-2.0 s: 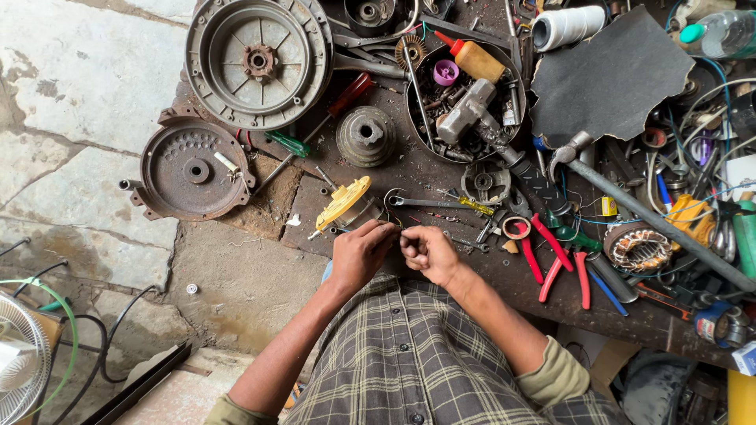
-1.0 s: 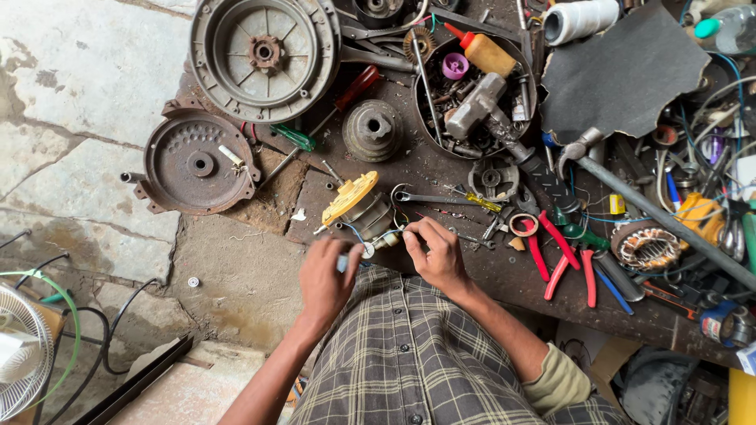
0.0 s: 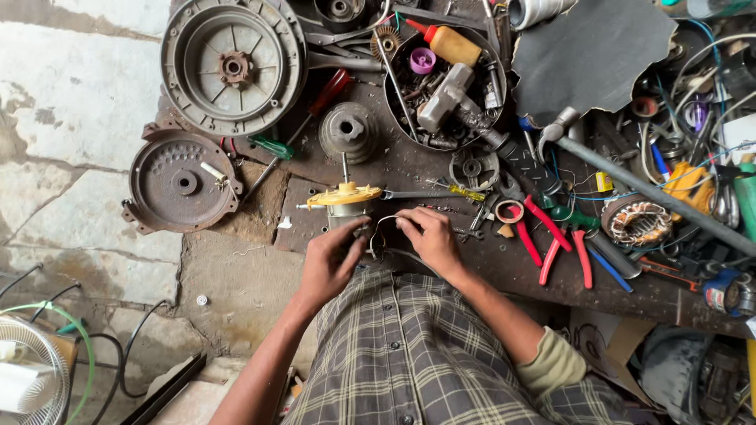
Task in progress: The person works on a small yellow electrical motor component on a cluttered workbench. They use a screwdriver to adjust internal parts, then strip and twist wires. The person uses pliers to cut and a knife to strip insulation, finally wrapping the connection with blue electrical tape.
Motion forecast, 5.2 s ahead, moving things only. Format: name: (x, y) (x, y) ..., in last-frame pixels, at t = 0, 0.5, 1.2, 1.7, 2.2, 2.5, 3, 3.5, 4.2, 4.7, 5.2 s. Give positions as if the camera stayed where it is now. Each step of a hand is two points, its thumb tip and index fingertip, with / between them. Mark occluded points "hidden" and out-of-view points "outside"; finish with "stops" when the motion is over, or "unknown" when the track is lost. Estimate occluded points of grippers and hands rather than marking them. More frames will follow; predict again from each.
left hand: (364, 234)/(368, 217) (391, 231)/(396, 220) (390, 237)/(391, 229) (389, 236)/(391, 225) (387, 231)/(389, 222) (388, 232)/(391, 221) (390, 233)/(393, 221) (389, 229)/(390, 220) (390, 232)/(391, 223) stops
right hand: (399, 218)/(399, 210) (402, 232)/(403, 226) (398, 232)/(401, 225) (400, 235)/(403, 227) (399, 231)/(402, 225) (399, 226)/(397, 230) (400, 225)/(399, 225) (401, 223)/(402, 220) (400, 228)/(403, 223) (400, 231)/(402, 224) (402, 235)/(404, 226)

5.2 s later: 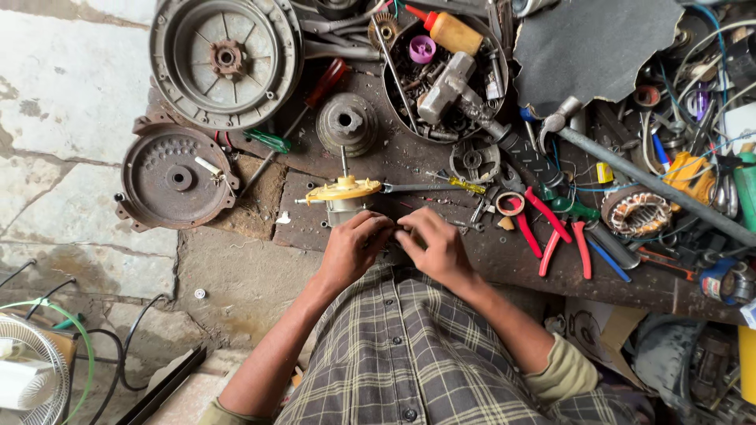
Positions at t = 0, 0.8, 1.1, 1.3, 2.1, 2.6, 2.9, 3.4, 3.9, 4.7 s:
white cylindrical capacitor with wires: hidden hidden hidden hidden (414, 244) (418, 246) (429, 236) hidden hidden hidden
roll of dark electrical tape: (510, 203) (510, 203) (510, 203) (510, 203) (510, 203) (510, 203) (505, 205) (495, 208) (484, 230) (453, 246)
left hand: (387, 235)/(391, 225) (387, 236)/(389, 224) (387, 241)/(385, 231) (385, 240)/(382, 235) (389, 211)/(396, 220) (398, 219)/(413, 228) (416, 215)/(418, 204) (415, 232)/(406, 206) (436, 229)/(416, 236) (452, 247)/(448, 234)
right hand: (403, 235)/(405, 225) (400, 233)/(400, 226) (399, 230)/(401, 227) (398, 231)/(398, 230) (415, 258)/(416, 226) (465, 237)/(470, 221) (511, 213)/(520, 199) (493, 225)/(485, 217) (489, 249)/(475, 241) (461, 240)/(461, 231)

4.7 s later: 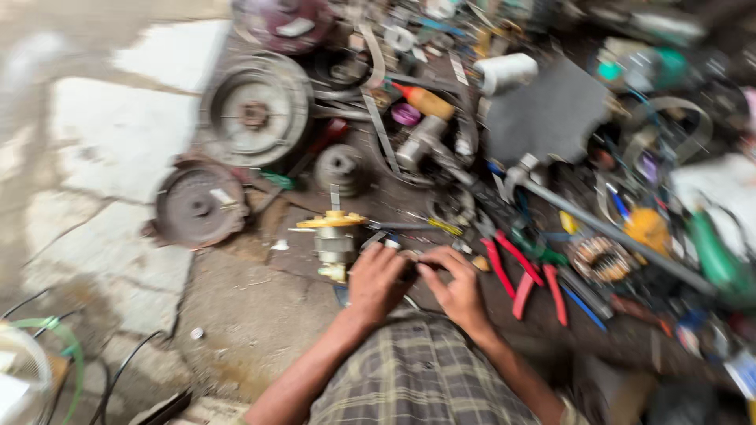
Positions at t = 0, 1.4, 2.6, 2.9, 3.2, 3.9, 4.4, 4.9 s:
white cylindrical capacitor with wires: hidden (390, 257) (388, 249) (385, 243) (377, 248) hidden hidden (476, 259)
roll of dark electrical tape: (410, 269) (437, 277) hidden hidden hidden hidden hidden (497, 247)
black smartphone: hidden hidden (584, 82) (682, 159) (719, 248) (663, 265) outside outside
claw hammer with long grey handle: (605, 228) (605, 228) (605, 228) (605, 228) (605, 228) (605, 228) (605, 228) (641, 224)
left hand: (413, 274)/(407, 260) (424, 287)/(424, 280) (391, 266)/(393, 270) (386, 261)/(389, 263) (395, 264)/(394, 265) (416, 263)/(421, 241) (471, 251)/(479, 242) (601, 197)/(601, 188)
right hand: (421, 268)/(421, 260) (437, 261)/(443, 260) (588, 76)/(582, 71) (666, 176)/(692, 147) (716, 262)/(734, 253) (663, 291)/(670, 267) outside outside

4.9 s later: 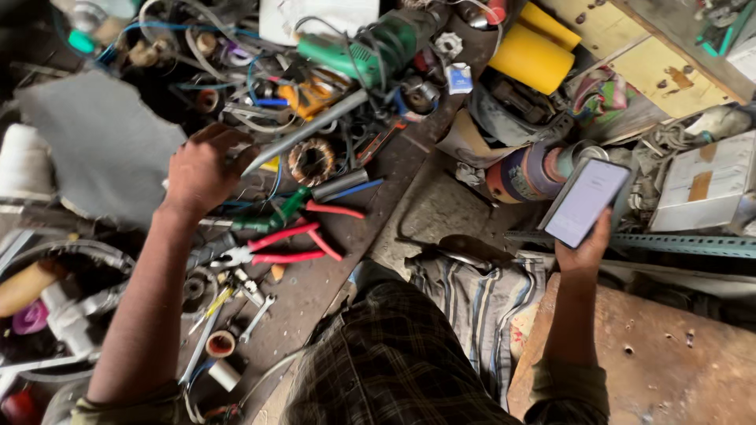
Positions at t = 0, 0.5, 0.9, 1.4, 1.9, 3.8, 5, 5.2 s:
black smartphone: (586, 202) (595, 205) (562, 208) (533, 208) (512, 251) (475, 213) outside outside
claw hammer with long grey handle: (289, 139) (295, 143) (251, 197) stops
left hand: (252, 154)/(246, 145) (259, 150)/(250, 131) (181, 159)/(178, 140) (320, 99)/(329, 85) (305, 95)/(306, 81) outside outside outside
right hand: (611, 215)/(596, 193) (624, 227)/(616, 197) (597, 201)/(560, 189) (554, 195)/(531, 186) (510, 222)/(498, 222) (494, 202)/(465, 195) outside outside

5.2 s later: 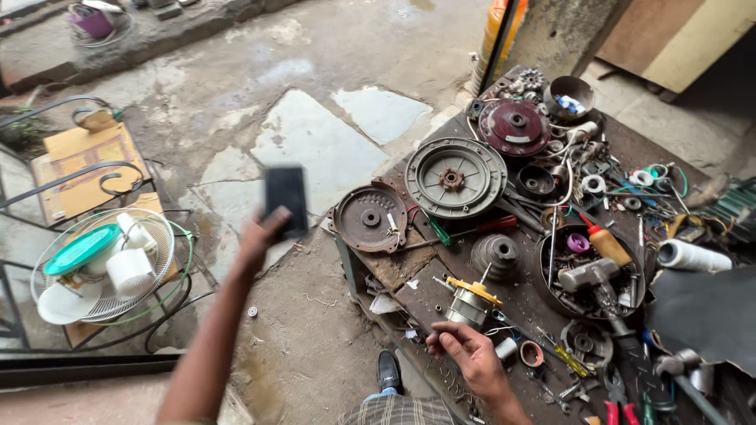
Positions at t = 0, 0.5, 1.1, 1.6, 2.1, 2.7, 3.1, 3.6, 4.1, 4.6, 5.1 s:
roll of dark electrical tape: (532, 353) (532, 353) (532, 353) (532, 353) (532, 353) (532, 353) (532, 353) (524, 345) (535, 393) (530, 399) (526, 405)
black smartphone: (286, 202) (173, 50) (123, 4) (157, 20) (351, 171) (388, 179) (409, 189) stops
left hand: (285, 213)/(282, 204) (183, 58)/(177, 54) (127, 6)/outside outside/(164, 0) (335, 173)/(340, 153) (377, 199)/(383, 184) (483, 349)/(497, 339) (532, 379)/(547, 361) (552, 422)/(541, 397) (544, 424)/(535, 410) (525, 422)/(529, 404)
right hand: (447, 337)/(435, 327) (507, 352)/(498, 349) (493, 339)/(482, 337) (491, 365)/(482, 359) (512, 386)/(504, 379) (504, 348)/(505, 344) (557, 361)/(561, 357) (525, 367)/(527, 362) (554, 420)/(557, 398) (556, 412)/(558, 408) (555, 406)/(555, 403)

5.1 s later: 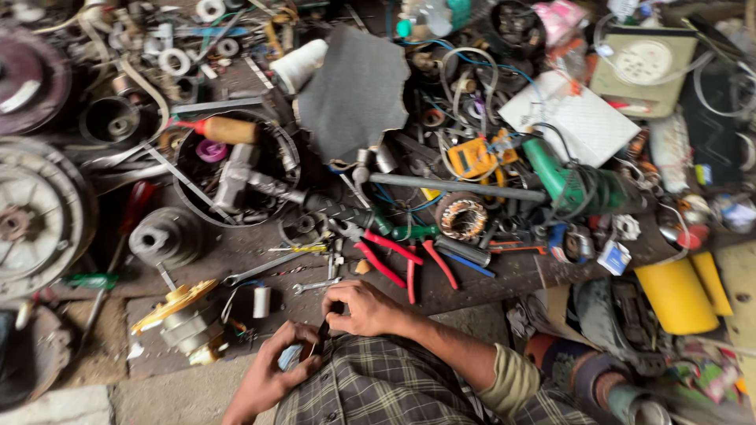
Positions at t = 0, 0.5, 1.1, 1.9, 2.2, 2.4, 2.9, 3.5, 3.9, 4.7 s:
roll of dark electrical tape: (313, 346) (308, 325) (308, 331) (301, 333) (304, 335) (308, 340) (296, 341) (305, 329) (310, 322) (277, 351)
metal scissors: hidden hidden hidden hidden hidden hidden hidden (457, 261) (466, 253) (382, 265)
yellow multimeter: (477, 156) (477, 156) (477, 156) (477, 156) (477, 156) (477, 156) (484, 139) stops
left hand: (318, 364)/(313, 343) (311, 339)/(310, 314) (319, 349)/(318, 314) (309, 353)/(310, 317) (312, 353)/(313, 320) (314, 358)/(316, 327) (304, 356)/(305, 326) (311, 345)/(315, 316) (314, 350)/(315, 308) (301, 369)/(291, 303)
right hand: (330, 318)/(331, 312) (488, 228)/(488, 226) (499, 224)/(504, 200) (492, 216)/(504, 196) (482, 218)/(497, 191) (488, 217)/(502, 187) (498, 200)/(503, 196) (449, 270)/(466, 266) (451, 258)/(496, 249) (380, 289)/(392, 269)

